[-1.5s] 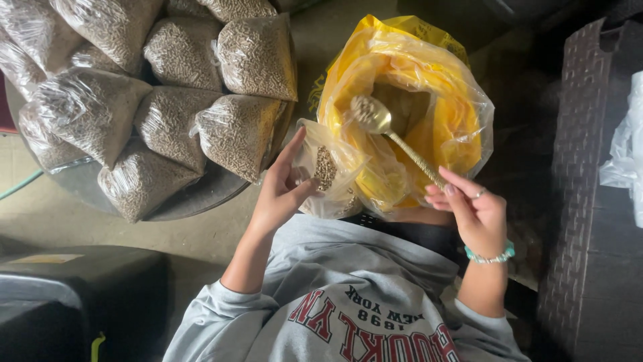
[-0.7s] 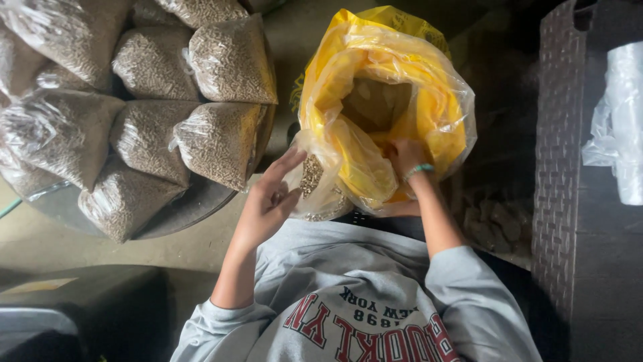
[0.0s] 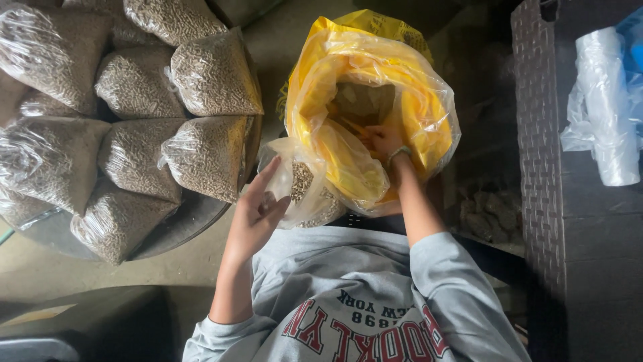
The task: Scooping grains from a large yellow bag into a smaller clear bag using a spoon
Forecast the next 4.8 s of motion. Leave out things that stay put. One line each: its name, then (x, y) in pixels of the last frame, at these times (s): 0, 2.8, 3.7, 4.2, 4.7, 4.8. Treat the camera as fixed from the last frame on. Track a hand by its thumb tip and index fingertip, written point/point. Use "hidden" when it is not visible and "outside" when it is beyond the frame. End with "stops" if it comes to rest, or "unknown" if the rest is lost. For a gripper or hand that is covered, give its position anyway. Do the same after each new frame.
gold metal spoon: (352, 129) (333, 192) (371, 161) (375, 108) hidden hidden
small open clear bag of grains: (303, 185) (315, 198) (299, 189) (300, 182) (298, 173) (297, 174)
left hand: (285, 201)/(277, 157) (310, 195)/(318, 184) (285, 207)/(278, 161) (275, 220)/(283, 171) (279, 186)/(283, 199) (279, 183)/(277, 198)
right hand: (367, 140)/(360, 134) (570, 205)/(574, 177) (437, 190)/(419, 171) (398, 129)/(400, 126) (355, 130)/(356, 129) (352, 131)/(353, 128)

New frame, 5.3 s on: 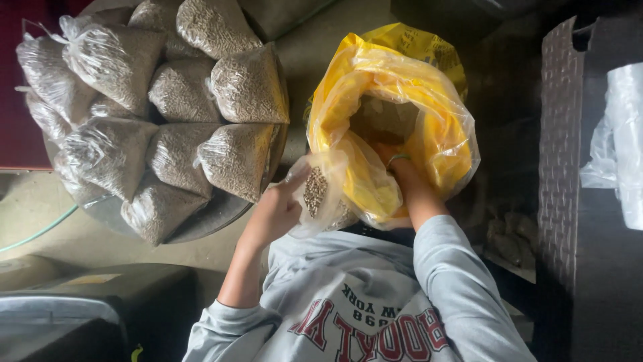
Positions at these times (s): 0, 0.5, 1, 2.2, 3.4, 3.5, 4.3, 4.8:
gold metal spoon: hidden (396, 136) (415, 151) (431, 129) (397, 132) (397, 133) (396, 138) (376, 179)
small open clear bag of grains: (318, 193) (332, 212) (338, 200) (331, 212) (336, 194) (335, 192) (323, 199) (334, 201)
left hand: (291, 209)/(309, 174) (303, 227)/(321, 177) (319, 213)/(325, 168) (315, 235)/(317, 189) (332, 213)/(337, 168) (328, 212)/(330, 168) (319, 201)/(326, 148) (324, 201)/(329, 148)
right hand: (377, 143)/(375, 139) (410, 149)/(406, 152) (454, 177)/(442, 177) (467, 106)/(483, 125) (413, 138)/(412, 142) (400, 141)/(401, 144) (428, 163)/(421, 155) (421, 195)/(409, 183)

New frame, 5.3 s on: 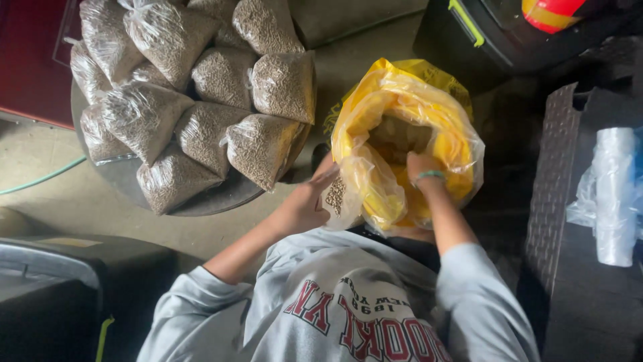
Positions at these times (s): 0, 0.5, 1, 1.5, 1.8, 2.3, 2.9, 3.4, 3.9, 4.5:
gold metal spoon: (390, 163) (391, 157) (404, 163) (384, 177) (404, 156) (386, 154) (399, 155) (374, 180) (394, 165) (399, 163)
small open clear bag of grains: (342, 196) (331, 204) (338, 201) (334, 197) (322, 204) (326, 205) (331, 200) (334, 194) stops
left hand: (326, 215)/(343, 163) (311, 230)/(328, 182) (321, 206)/(341, 160) (320, 214)/(330, 163) (308, 229)/(321, 182) (305, 225)/(318, 175) (318, 207)/(327, 155) (320, 203)/(325, 154) (313, 208)/(328, 161) (319, 214)/(331, 169)
right hand: (412, 160)/(415, 164) (404, 171)/(399, 167) (429, 190)/(426, 188) (427, 198)/(426, 191) (423, 165)/(424, 160) (393, 164)/(391, 164) (426, 182)/(421, 179) (414, 204)/(412, 197) (417, 185)/(416, 183) (395, 169)/(398, 162)

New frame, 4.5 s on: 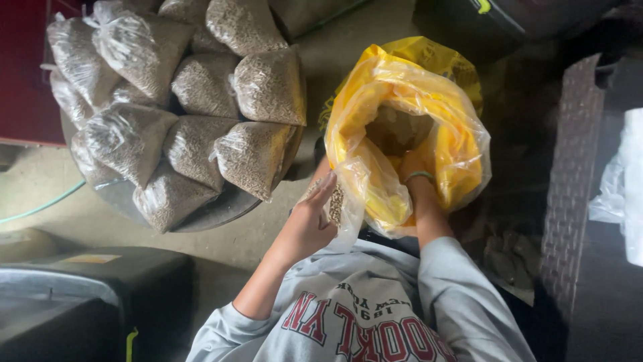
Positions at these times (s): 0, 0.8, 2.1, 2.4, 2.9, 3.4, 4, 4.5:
gold metal spoon: (409, 154) (417, 149) hidden (399, 136) (425, 151) (423, 168) (438, 138) (435, 145)
left hand: (325, 227)/(334, 176) (328, 214)/(334, 161) (313, 235)/(312, 182) (315, 230)/(315, 176) (328, 211)/(335, 157) (338, 201)/(341, 149) (329, 219)/(328, 163) (313, 228)/(308, 176)
right hand: (405, 155)/(408, 147) (438, 174)/(430, 171) (399, 150)/(397, 146) (416, 154)/(411, 148) (445, 181)/(439, 176) (461, 207)/(450, 197) (471, 164)/(466, 156) (399, 150)/(402, 149)

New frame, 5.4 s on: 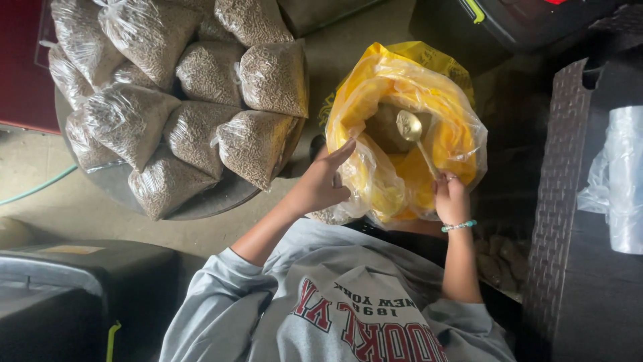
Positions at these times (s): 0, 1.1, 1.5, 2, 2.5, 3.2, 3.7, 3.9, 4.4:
gold metal spoon: (420, 147) hidden hidden (396, 136) (407, 159) (434, 117) (404, 135) (399, 139) (409, 137)
small open clear bag of grains: (344, 196) (329, 184) (332, 182) (335, 179) (335, 193) (337, 178) (331, 182) (335, 181) (338, 178)
left hand: (341, 193)/(353, 144) (315, 197)/(311, 145) (315, 199)/(311, 149) (324, 189)/(324, 138) (332, 184)/(340, 137) (325, 184)/(322, 133) (321, 206)/(315, 160) (322, 203)/(315, 155) (328, 189)/(330, 136)
right hand: (441, 175)/(431, 182) (426, 136)/(426, 138) (412, 146)/(414, 145) (411, 156)/(407, 162) (428, 181)/(421, 195) (465, 165)/(459, 155) (410, 136)/(405, 135) (413, 143)/(407, 143) (431, 163)/(425, 164)

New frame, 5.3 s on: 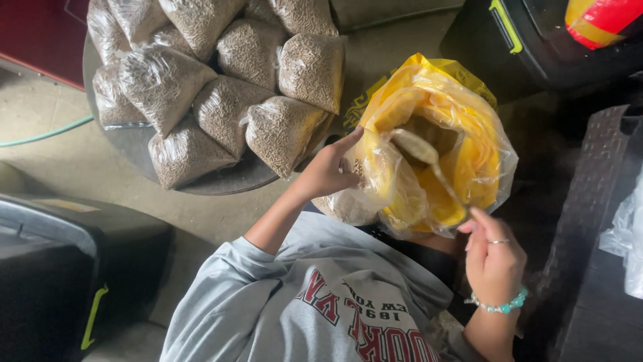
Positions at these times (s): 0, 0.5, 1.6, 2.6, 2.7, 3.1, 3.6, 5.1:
gold metal spoon: (438, 172) hidden (434, 161) (418, 156) (417, 156) (412, 154) (421, 166) (432, 152)
left hand: (352, 181)/(360, 131) (328, 202)/(341, 155) (353, 172)/(364, 141) (322, 191)/(334, 155) (322, 189)/(336, 153) (338, 176)/(352, 137) (346, 170)/(353, 132) (346, 173)/(355, 130)
right hand: (481, 228)/(476, 208) (437, 155)/(437, 153) (450, 187)/(442, 189) (407, 154)/(410, 156) (402, 159)/(403, 161) (429, 176)/(420, 181) (459, 208)/(452, 191) (454, 192)/(446, 181)

